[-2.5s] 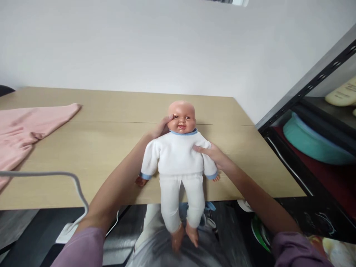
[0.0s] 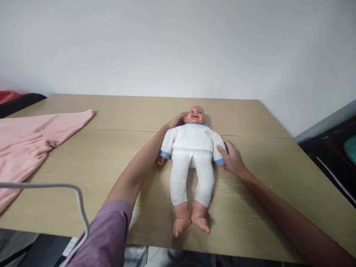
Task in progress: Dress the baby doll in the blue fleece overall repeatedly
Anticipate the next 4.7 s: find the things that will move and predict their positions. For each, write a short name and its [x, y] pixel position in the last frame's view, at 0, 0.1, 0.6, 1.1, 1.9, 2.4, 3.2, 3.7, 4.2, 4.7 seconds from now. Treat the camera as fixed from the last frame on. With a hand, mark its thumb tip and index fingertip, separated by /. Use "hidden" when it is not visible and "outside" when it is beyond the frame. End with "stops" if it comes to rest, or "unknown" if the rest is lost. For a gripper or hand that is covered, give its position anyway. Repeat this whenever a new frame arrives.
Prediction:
blue fleece overall: hidden hidden [211, 265] [211, 265] [211, 265] [207, 265] outside outside [213, 182] [202, 166]
left hand: [190, 113]/[196, 117] [190, 112]/[196, 118] [186, 115]/[184, 117] [184, 242]/[182, 240] [182, 246]/[180, 237] outside outside outside [201, 175]/[191, 161] [184, 173]/[174, 165]
right hand: [218, 147]/[216, 142] [217, 146]/[217, 141] [224, 146]/[226, 139] outside outside [226, 246]/[225, 236] outside outside/[244, 243] [224, 163]/[206, 142] [206, 162]/[191, 137]

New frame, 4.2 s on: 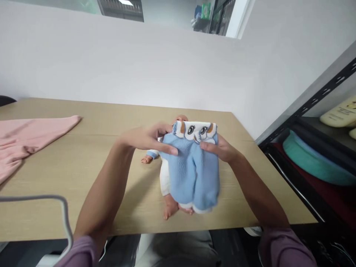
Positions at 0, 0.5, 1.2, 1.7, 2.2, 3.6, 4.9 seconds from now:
blue fleece overall: [192, 165] [186, 157] [187, 153] [188, 143] [194, 175] [177, 195] [180, 196]
left hand: [182, 153]/[177, 148] [172, 157]/[164, 155] [170, 150]/[167, 152] [184, 141]/[184, 132] [181, 164]/[178, 158] [166, 190]/[163, 191] [166, 198]/[167, 184]
right hand: [197, 147]/[188, 138] [187, 151]/[177, 136] unknown

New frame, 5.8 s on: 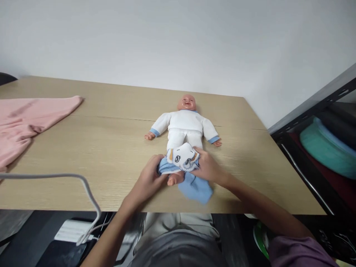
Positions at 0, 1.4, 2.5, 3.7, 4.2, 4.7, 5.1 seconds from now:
blue fleece overall: [185, 171] [190, 165] [189, 166] [190, 156] [190, 152] [198, 166] [202, 175]
left hand: [169, 170]/[170, 163] [193, 154]/[192, 149] [182, 167]/[189, 161] [189, 158]/[193, 154] [190, 157]/[192, 157] [200, 165]/[198, 166] [195, 176]/[195, 169]
right hand: [185, 167]/[183, 159] [200, 153]/[197, 149] [202, 164]/[199, 161] unknown

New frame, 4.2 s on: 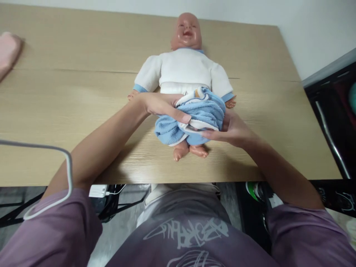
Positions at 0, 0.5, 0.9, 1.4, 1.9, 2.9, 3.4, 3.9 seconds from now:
blue fleece overall: [193, 116] [204, 136] [207, 145] [203, 142] [201, 141] [202, 139] [202, 133] [197, 135]
left hand: [192, 125]/[195, 123] [207, 134]/[203, 134] [198, 147]/[198, 138] [199, 142]/[200, 133] [199, 138]/[204, 128] [198, 136]/[207, 129] [198, 135]/[202, 134] [185, 141]/[186, 124]
right hand: [206, 139]/[199, 118] [205, 145]/[207, 126] [217, 157]/[220, 149] [211, 148]/[216, 137] [210, 149]/[221, 135] [206, 150]/[221, 133] [219, 141]/[221, 135] [219, 146]/[213, 129]

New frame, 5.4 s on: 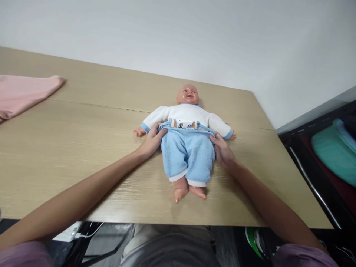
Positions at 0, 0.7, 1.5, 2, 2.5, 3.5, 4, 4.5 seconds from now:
baby doll in white outfit: [187, 132] [187, 132] [187, 132] [187, 132] [187, 132] [187, 132] [187, 132] [180, 134]
left hand: [169, 129]/[165, 130] [177, 123]/[172, 126] [171, 124]/[168, 126] [168, 123]/[169, 122] [167, 124]/[167, 123] [166, 118]/[162, 120] [161, 120]/[160, 120] [153, 127]/[153, 125]
right hand: [208, 135]/[208, 135] [200, 127]/[205, 130] [209, 129]/[206, 130] [211, 128]/[206, 125] [213, 127]/[207, 125] [202, 121]/[206, 116] [154, 119]/[147, 118] [173, 113]/[159, 108]

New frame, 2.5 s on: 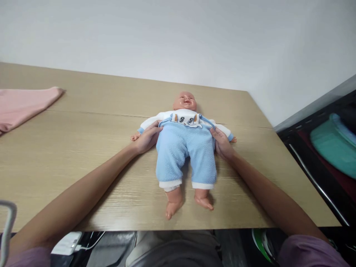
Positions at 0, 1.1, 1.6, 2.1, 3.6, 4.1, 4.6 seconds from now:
baby doll in white outfit: [186, 138] [186, 138] [186, 138] [178, 138] [182, 141] stops
blue fleece overall: [186, 148] [183, 150] [183, 152] stops
left hand: [164, 128]/[165, 126] [163, 122]/[160, 124] [158, 124]/[157, 124] [150, 132]/[150, 130] unknown
right hand: [210, 128]/[205, 126] [199, 123]/[203, 118] [152, 123]/[145, 122] [170, 116]/[156, 113] [180, 113]/[186, 112] [191, 119]/[195, 120] [218, 142]/[221, 131]

